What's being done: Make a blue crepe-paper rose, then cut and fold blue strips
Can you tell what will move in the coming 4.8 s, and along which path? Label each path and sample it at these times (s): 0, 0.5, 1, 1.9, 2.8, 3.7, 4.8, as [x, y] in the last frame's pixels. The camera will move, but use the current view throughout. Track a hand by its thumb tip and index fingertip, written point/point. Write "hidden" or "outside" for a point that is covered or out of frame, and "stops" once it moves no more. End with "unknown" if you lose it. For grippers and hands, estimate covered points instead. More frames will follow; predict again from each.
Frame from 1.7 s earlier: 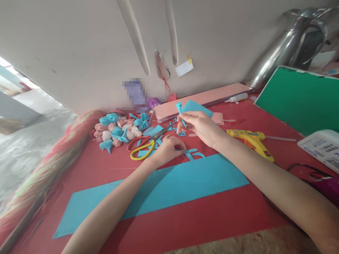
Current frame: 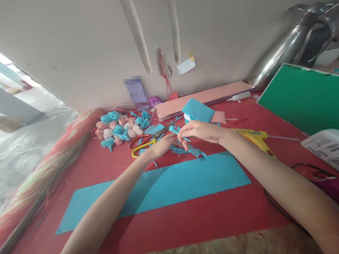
blue crepe-paper rose: [175, 131] [181, 119] [183, 145] [180, 113] [158, 123] [159, 127] [143, 135]
narrow blue paper strip: [192, 150] [192, 154] [195, 159] [190, 147] [156, 133] [157, 135] [153, 146]
left hand: [177, 139]/[184, 143] [183, 156]/[188, 155] [186, 170]/[188, 171] [181, 146]/[185, 145] [155, 133]/[156, 133] [150, 129]/[155, 134] [151, 142]/[148, 141]
right hand: [176, 137]/[183, 144] [184, 127]/[190, 134] [184, 151]/[190, 152] [182, 120]/[189, 129] [158, 133]/[166, 155] [157, 138]/[158, 162] [151, 152]/[146, 173]

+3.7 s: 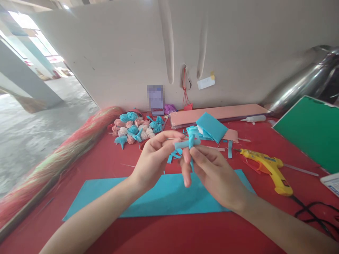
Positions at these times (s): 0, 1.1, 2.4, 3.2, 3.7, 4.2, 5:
blue crepe-paper rose: [191, 138] [180, 142] [188, 148] [184, 145] [186, 146] [189, 148] [188, 151]
narrow blue paper strip: [185, 144] [183, 153] [193, 163] [198, 155] [206, 161] [218, 160] [220, 164]
left hand: [183, 138]/[183, 142] [188, 150]/[180, 148] [189, 161]/[190, 162] [187, 153]/[185, 160] [188, 156]/[189, 162] [191, 157]/[190, 169] [191, 161]/[193, 168]
right hand: [190, 147]/[187, 168] [186, 159]/[181, 177] [189, 160]/[185, 176] [179, 165]/[183, 157] [189, 158]/[190, 160] [192, 159]/[196, 161] [197, 163]/[195, 164]

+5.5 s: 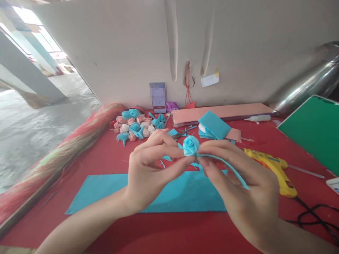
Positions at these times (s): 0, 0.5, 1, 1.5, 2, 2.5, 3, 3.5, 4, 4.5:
blue crepe-paper rose: [191, 147] [186, 136] [181, 137] [182, 136] [184, 137] [184, 140] [182, 140] [185, 142] [184, 141] [187, 141]
narrow blue paper strip: [226, 162] [211, 145] [203, 138] [208, 137] [210, 136] [212, 144] [201, 140] [211, 145] [210, 149] [213, 148]
left hand: [194, 156]/[189, 170] [190, 147]/[194, 144] [193, 146]/[188, 157] [191, 147]/[186, 148] [191, 147]/[189, 153] [194, 150]/[189, 149] [197, 150]/[188, 151] [190, 155]/[191, 162] [188, 152]/[192, 160] [192, 153]/[192, 176]
right hand: [201, 159]/[199, 160] [196, 146]/[193, 157] [188, 154]/[182, 158] [192, 147]/[193, 161] [197, 145]/[197, 160] [193, 152]/[189, 160] [188, 152]/[185, 162] [190, 152]/[190, 165] [182, 163]/[183, 163] [190, 157]/[183, 174]

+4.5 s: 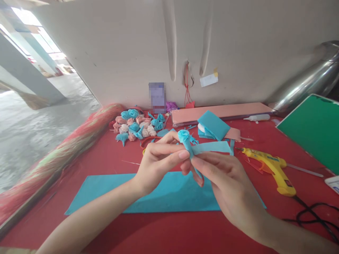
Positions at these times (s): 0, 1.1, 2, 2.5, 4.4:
narrow blue paper strip: [211, 147] [213, 152] [204, 155] [210, 152] [206, 150]
left hand: [190, 152]/[190, 175] [193, 154]/[199, 169] [193, 152]/[188, 165] [196, 154]/[194, 179] unknown
right hand: [188, 157]/[181, 174] [189, 157]/[193, 182] [186, 162]/[180, 174] [187, 158]/[198, 186] [188, 162]/[203, 192]

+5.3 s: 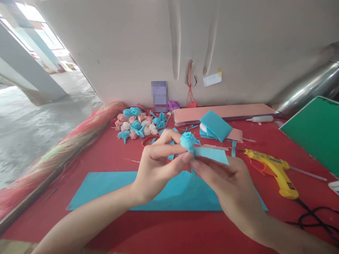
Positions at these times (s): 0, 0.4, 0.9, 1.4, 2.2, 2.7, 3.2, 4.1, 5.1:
blue crepe-paper rose: [189, 144] [195, 144] [204, 144] [198, 144] [198, 141] [187, 137] [189, 140] [186, 144] [186, 142]
narrow blue paper strip: [212, 154] [208, 154] [221, 153] [209, 168] [218, 161] [203, 158] [198, 158] [209, 160] [208, 157]
left hand: [194, 154]/[201, 164] [198, 156]/[200, 149] [199, 154]/[202, 160] [199, 156]/[199, 166] [199, 155]/[209, 165] [191, 148]/[191, 152] [195, 152]/[195, 152] [196, 159]/[195, 162] [198, 158]/[196, 162]
right hand: [188, 160]/[187, 178] [194, 162]/[189, 178] [193, 162]/[188, 175] [193, 163]/[193, 180] [195, 158]/[196, 180] [198, 160]/[197, 154] [196, 160]/[196, 154] [194, 163]/[185, 160] [192, 161]/[187, 167]

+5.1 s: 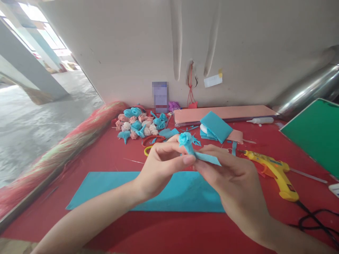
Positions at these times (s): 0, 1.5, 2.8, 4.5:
blue crepe-paper rose: [187, 143] [186, 145] [194, 141] [200, 144]
narrow blue paper strip: [208, 158] [201, 158] [201, 150] [205, 150]
left hand: [198, 158]/[196, 163] [197, 158]/[199, 172] [195, 147]/[197, 173] [200, 148]/[199, 161]
right hand: [193, 162]/[188, 168] [193, 158]/[193, 178] [193, 155]/[190, 161] [275, 169]/[280, 166]

